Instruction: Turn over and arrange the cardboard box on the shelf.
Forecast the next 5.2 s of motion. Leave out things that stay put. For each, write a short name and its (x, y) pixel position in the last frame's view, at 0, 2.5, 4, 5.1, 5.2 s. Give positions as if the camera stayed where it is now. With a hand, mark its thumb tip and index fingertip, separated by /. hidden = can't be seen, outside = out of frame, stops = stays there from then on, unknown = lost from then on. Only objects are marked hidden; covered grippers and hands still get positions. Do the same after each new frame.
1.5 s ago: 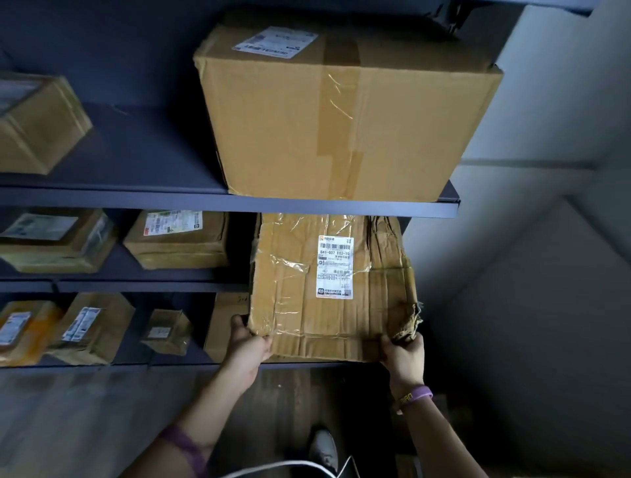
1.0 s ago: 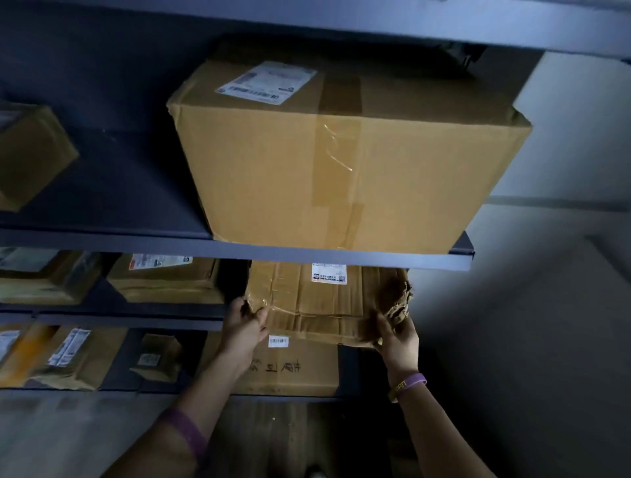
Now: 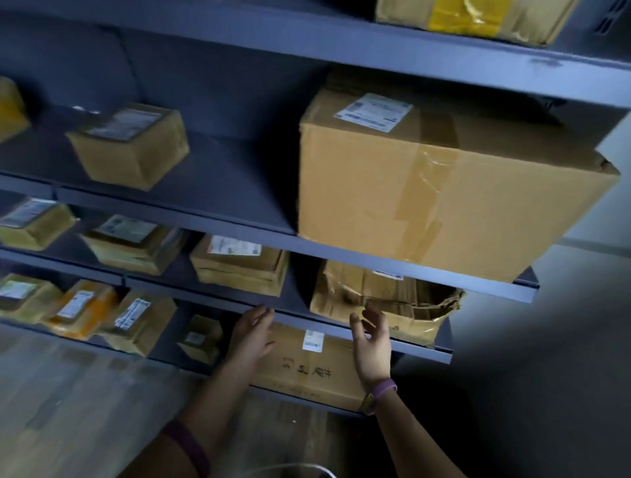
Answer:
left hand: (272, 310)/(268, 306) outside outside outside outside
right hand: (352, 315)/(360, 306) outside outside outside outside

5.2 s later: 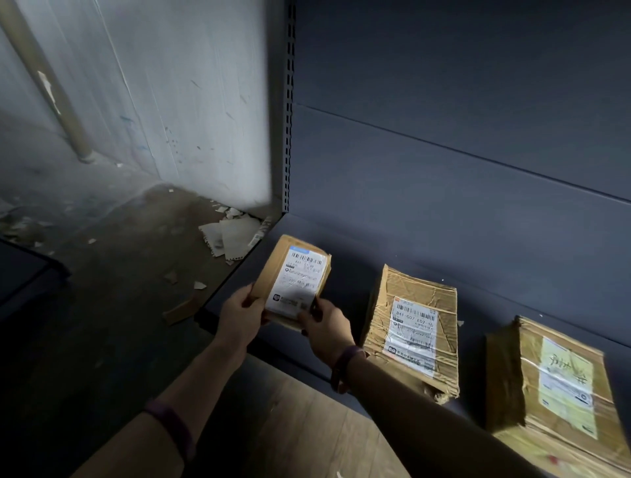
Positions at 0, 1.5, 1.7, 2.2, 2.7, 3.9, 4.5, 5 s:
wrinkled box with white label: (412, 333) (419, 294) (418, 293) (401, 328) (373, 312) stops
box with scribbled yellowish label: (557, 396) (557, 396) (557, 396) (557, 396) (557, 396) (575, 378) (541, 398) (524, 385)
left hand: (264, 303)/(267, 288) (385, 313)/(385, 295) (384, 310)/(386, 293) (380, 316)/(376, 304) (524, 343)/(517, 327) (534, 431)/(544, 407) (527, 419)/(512, 386) (628, 409)/(605, 374)
right hand: (300, 309)/(304, 300) (453, 347)/(453, 328) (453, 347)/(450, 327) (450, 354)/(436, 345) (610, 399)/(597, 382) outside outside/(626, 448) outside

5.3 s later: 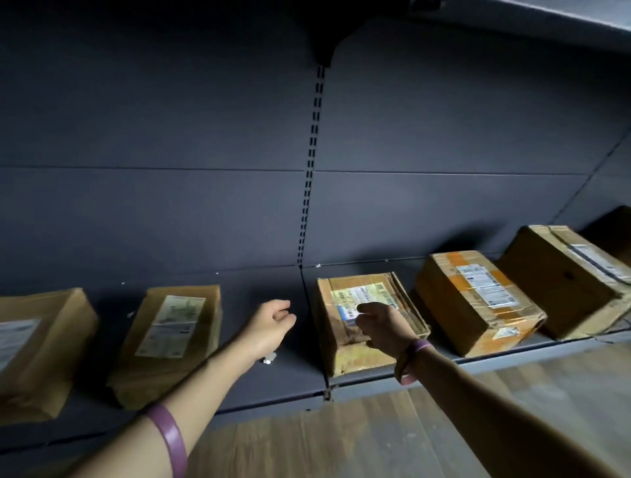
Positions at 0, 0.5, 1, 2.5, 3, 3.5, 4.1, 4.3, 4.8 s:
square box with yellow and blue label: (367, 320) (367, 320) (358, 315) (338, 323) stops
box with orange tape: (478, 300) (478, 300) (478, 300) (478, 300) (478, 300) (471, 302) (473, 286) (472, 279) (471, 303)
left hand: (292, 315)/(288, 301) (338, 313)/(329, 300) (343, 332)/(336, 321) (436, 287)/(420, 276) (500, 295)/(470, 287) (485, 311)/(486, 303) (492, 329)/(481, 310) (494, 318)/(478, 301) (486, 311)/(469, 298)
right hand: (358, 321)/(355, 310) (425, 306)/(421, 312) (416, 325)/(408, 323) (473, 288)/(467, 291) (540, 284)/(539, 297) (526, 307)/(514, 307) (537, 327)/(538, 308) (538, 313)/(534, 298) (535, 305)/(525, 309)

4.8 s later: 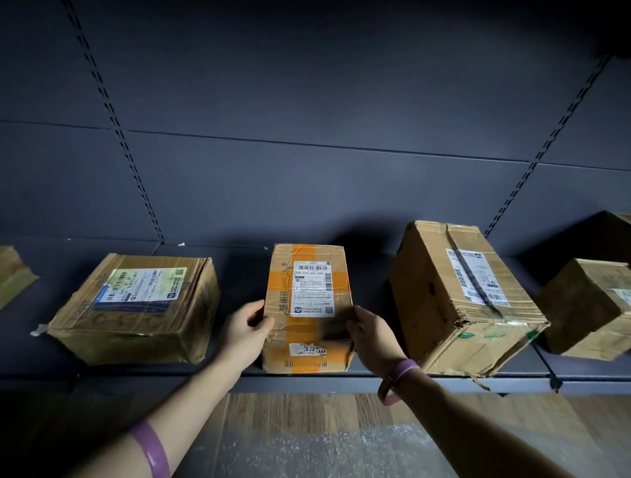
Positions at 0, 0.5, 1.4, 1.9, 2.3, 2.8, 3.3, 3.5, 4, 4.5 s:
box with orange tape: (309, 306) (286, 303) stops
tall box with dark stripe across label: (464, 297) (464, 297) (446, 260) (452, 256) (432, 296) (402, 286) stops
small box with Chinese text sticker: (589, 306) (589, 306) (589, 306) (589, 306) (589, 306) (589, 306) (589, 306) (589, 306) (601, 305) (623, 284)
left hand: (272, 316)/(268, 296) (432, 281)/(413, 270) (477, 324)/(459, 296) (485, 334)/(470, 300) (470, 311)/(445, 292) (574, 277)/(549, 259) outside outside/(621, 284) outside/(606, 302) outside
right hand: (351, 319)/(342, 322) (496, 279)/(492, 262) (545, 330)/(540, 317) (553, 341)/(558, 325) (538, 316)/(518, 315) outside/(620, 295) outside outside outside outside

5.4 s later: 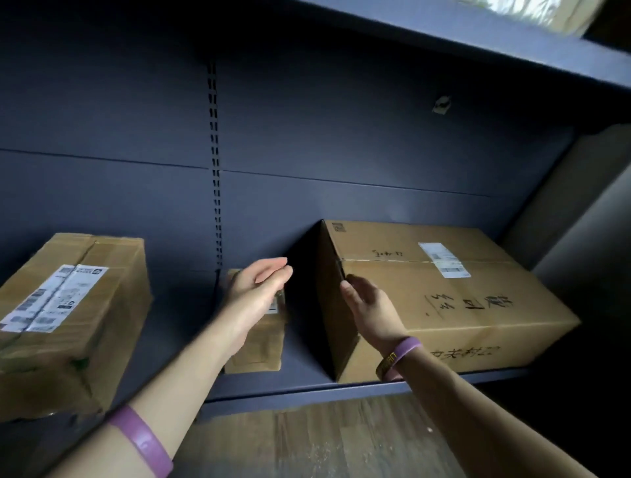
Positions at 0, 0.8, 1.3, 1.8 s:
left hand: (290, 267)/(291, 258) (478, 276)/(460, 264) (402, 310)/(358, 302) (393, 355)/(361, 337)
right hand: (342, 283)/(346, 277) (518, 270)/(503, 264) (534, 306)/(538, 306) (564, 350)/(579, 334)

